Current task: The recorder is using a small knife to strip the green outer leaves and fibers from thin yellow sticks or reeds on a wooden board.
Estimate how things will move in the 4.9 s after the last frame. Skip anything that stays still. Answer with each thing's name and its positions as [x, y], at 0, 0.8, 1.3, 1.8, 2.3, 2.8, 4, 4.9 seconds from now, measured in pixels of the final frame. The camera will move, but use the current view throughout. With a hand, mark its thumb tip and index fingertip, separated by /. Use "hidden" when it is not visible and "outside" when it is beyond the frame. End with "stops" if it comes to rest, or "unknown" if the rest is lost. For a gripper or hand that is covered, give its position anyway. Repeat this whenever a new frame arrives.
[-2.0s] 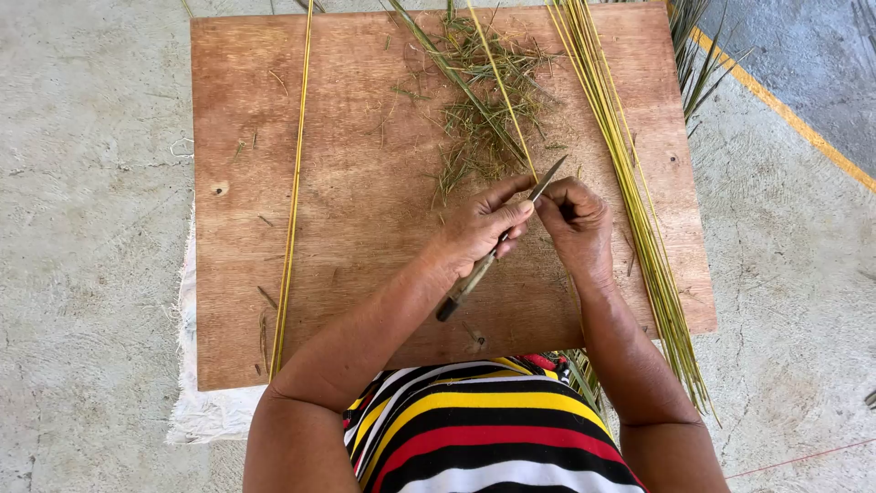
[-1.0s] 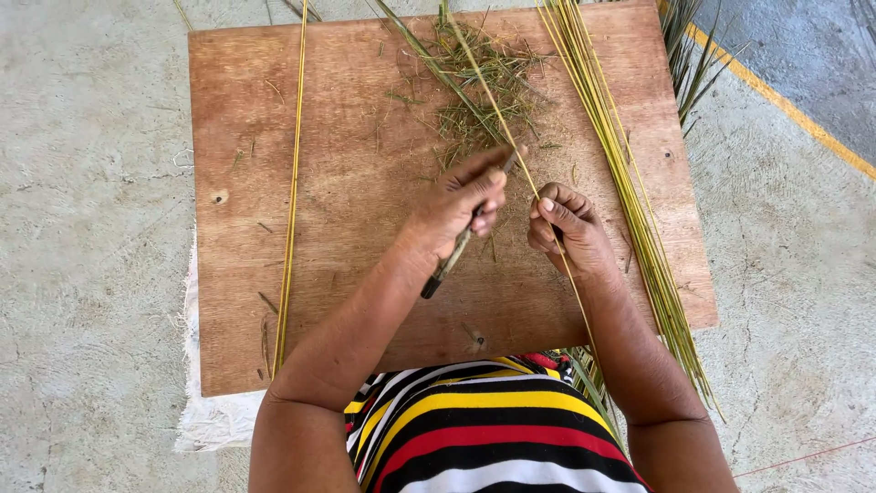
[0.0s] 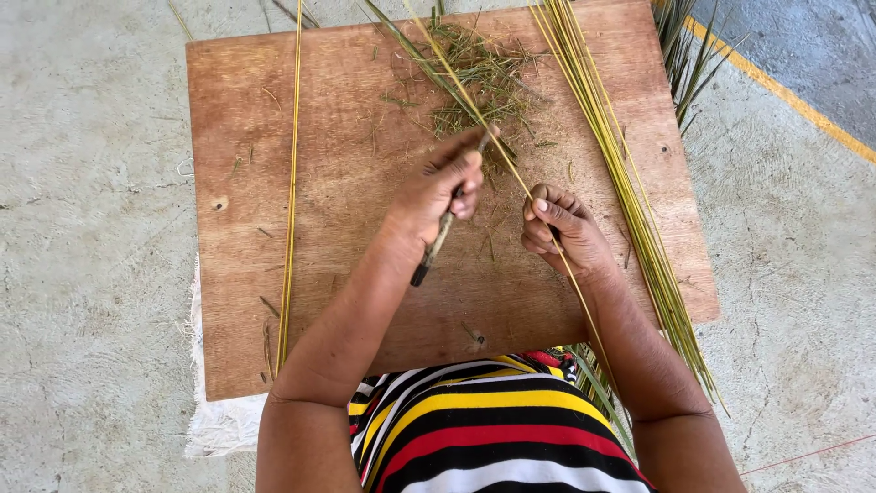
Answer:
small knife with black-tipped handle: [456, 201] [497, 223] [475, 215] [471, 206] [453, 198] [459, 202] [484, 209] [474, 175]
left hand: [475, 158]/[491, 136] [511, 208]/[528, 180] [494, 186]/[507, 157] [488, 178]/[500, 148] [473, 159]/[488, 134] [477, 166]/[490, 140] [501, 187]/[517, 165] [495, 129]/[512, 108]
right hand: [541, 200]/[536, 215] [551, 192]/[542, 206] [544, 196]/[538, 212] [542, 195]/[536, 215] [541, 199]/[536, 219] [539, 202]/[533, 222] [545, 194]/[541, 216] [526, 117]/[516, 137]

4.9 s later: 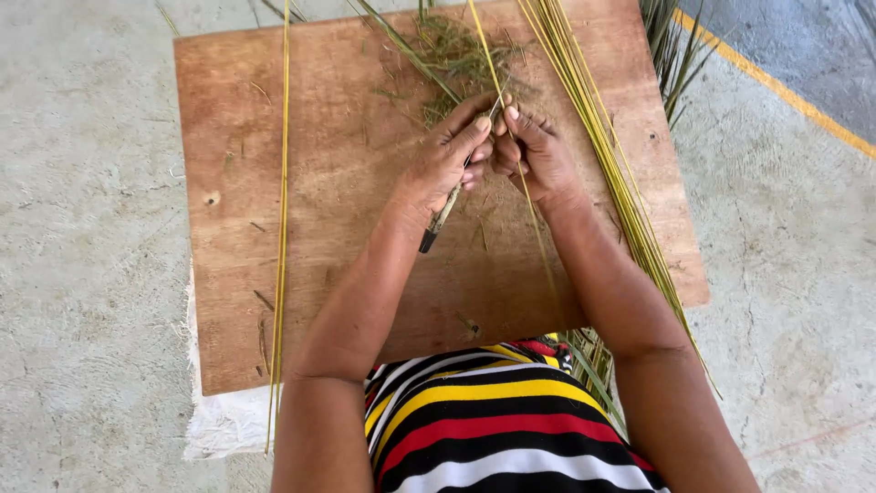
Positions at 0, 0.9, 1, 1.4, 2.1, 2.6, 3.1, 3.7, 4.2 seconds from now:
small knife with black-tipped handle: [465, 167] [461, 161] [461, 161] [479, 163] [479, 160] [482, 164] [461, 149] [458, 150] [450, 147]
left hand: [485, 120]/[501, 99] [476, 130]/[487, 104] [475, 128]/[488, 103] [492, 151]/[507, 116] [488, 150]/[502, 119] [493, 153]/[506, 118] [470, 130]/[482, 101] [469, 128]/[482, 97] [464, 123]/[472, 93]
right hand: [515, 108]/[505, 128] [517, 134]/[514, 155] [517, 134]/[514, 153] [524, 131]/[519, 153] [526, 135]/[521, 159] [530, 134]/[526, 157] [517, 144]/[514, 165] stops

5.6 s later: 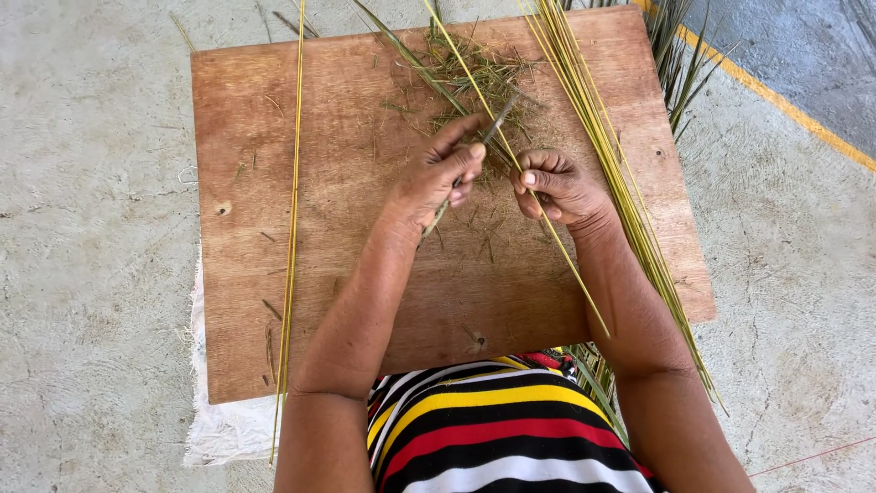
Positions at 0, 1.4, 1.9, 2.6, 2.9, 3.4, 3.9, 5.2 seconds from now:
small knife with black-tipped handle: [468, 164] [499, 185] [499, 180] [482, 175] [475, 166] [471, 168] [467, 163] [466, 171]
thin yellow reed: [519, 167] [525, 145] [523, 139] [512, 137] [511, 135] [499, 121] stops
left hand: [479, 151]/[489, 120] [510, 182]/[523, 150] [511, 176]/[526, 151] [493, 163]/[507, 131] [487, 152]/[499, 123] [486, 150]/[496, 121] stops
right hand: [525, 173]/[525, 186] [539, 162]/[533, 172] [541, 156]/[534, 166] [530, 169]/[527, 187] [533, 167]/[530, 184] [529, 179]/[526, 197] [532, 167]/[530, 188] [529, 172]/[526, 194]

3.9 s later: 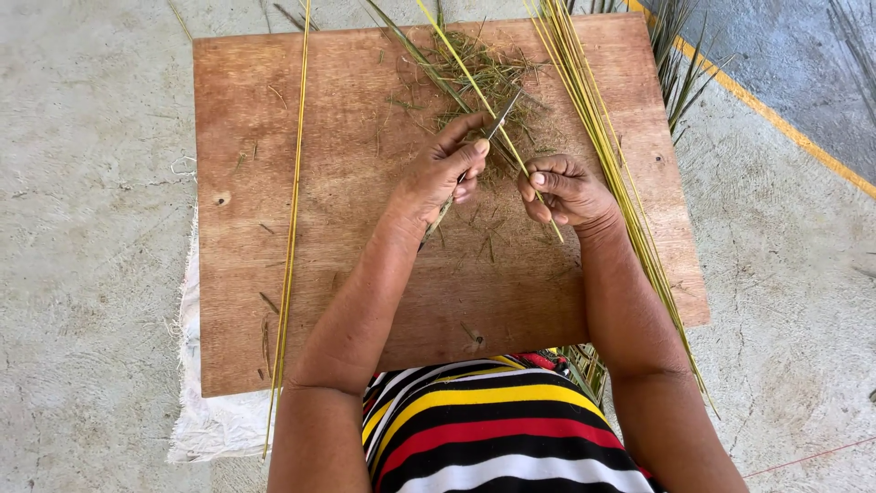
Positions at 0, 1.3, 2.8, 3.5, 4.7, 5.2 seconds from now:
small knife with black-tipped handle: [469, 167] [469, 175] [491, 179] [506, 194] [528, 230] [513, 196]
thin yellow reed: [497, 123] [500, 128] [499, 100] [511, 102] [555, 112] [566, 118]
left hand: [484, 146]/[493, 118] [486, 149]/[497, 122] [505, 168]/[516, 140] [520, 186]/[530, 154] [554, 233]/[563, 213] [529, 198]/[531, 196]
right hand: [534, 173]/[531, 193] [530, 178]/[527, 199] [538, 169]/[537, 186] [548, 165]/[541, 183] [562, 129]/[554, 147] [566, 127]/[561, 140]

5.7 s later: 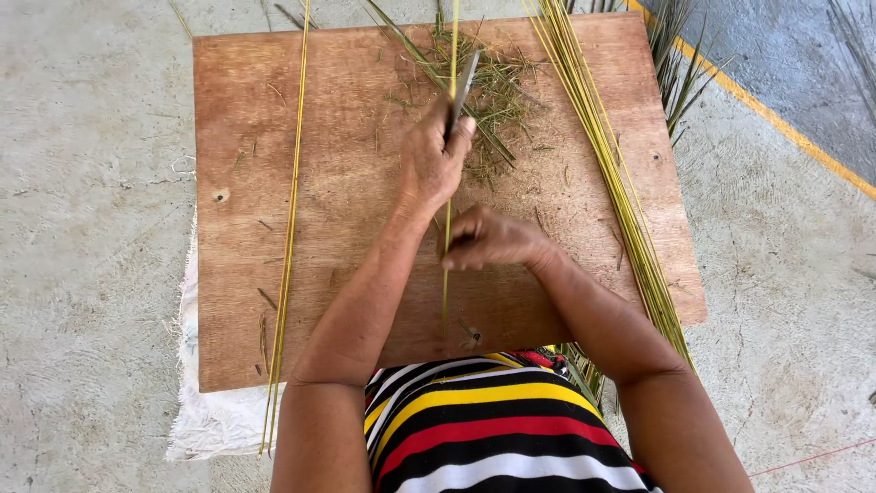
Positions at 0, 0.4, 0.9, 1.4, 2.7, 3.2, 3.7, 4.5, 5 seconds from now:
small knife with black-tipped handle: [450, 129] [368, 121] [247, 271] [472, 144] [507, 170] [515, 174] [500, 173] [487, 173] [484, 169]
thin yellow reed: [449, 171] [363, 182] [276, 219] [283, 215] stops
thin yellow reed: hidden hidden [614, 137] [541, 124] [547, 134] [550, 137] [553, 143] [555, 156] [549, 161]
left hand: [466, 116]/[463, 106] [385, 98]/[367, 59] [277, 235]/[261, 198] [490, 141]/[492, 106] [525, 156]/[532, 123] [527, 159]/[531, 118] [516, 150]/[519, 112] [508, 145]/[517, 115] [501, 137]/[506, 105]
right hand: [446, 264]/[449, 263] [568, 140]/[575, 140] [604, 150]/[611, 145] [553, 140]/[547, 150] [556, 144]/[549, 155] [559, 143]/[553, 154] [557, 151]/[554, 161] [560, 159]/[554, 168] [549, 162]/[539, 170]

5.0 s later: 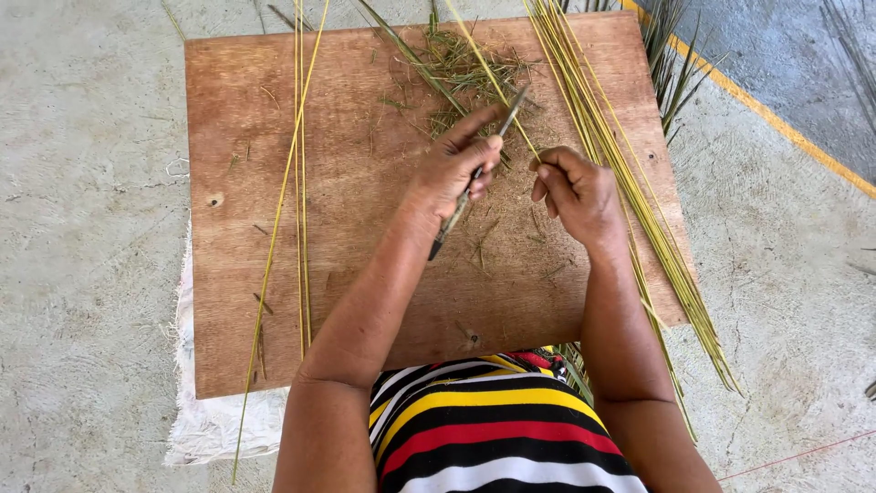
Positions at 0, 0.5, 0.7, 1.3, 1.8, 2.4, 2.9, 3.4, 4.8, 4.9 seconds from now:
small knife with black-tipped handle: [478, 173] [493, 188] [508, 197] [481, 184] [501, 191] [497, 188] [498, 184] [471, 167] [438, 143] [440, 146]
thin yellow reed: [542, 164] [547, 163] [551, 166] [560, 177] [558, 175] [556, 170] [557, 167] [566, 183] [587, 203] [605, 198]
left hand: [495, 142]/[499, 109] [513, 154]/[516, 122] [530, 176]/[541, 146] [506, 153]/[516, 125] [522, 170]/[536, 141] [519, 164]/[531, 131] [522, 162]/[531, 131] [489, 136]/[494, 103] [457, 111]/[467, 101] [448, 105]/[457, 88]
right hand: [542, 166]/[532, 173] [552, 163]/[549, 171] [552, 163]/[550, 170] [565, 176]/[562, 188] [560, 172]/[555, 183] [564, 166]/[553, 182] [564, 162]/[558, 175] [565, 183]/[563, 191] [595, 206]/[581, 215] [604, 197]/[591, 207]

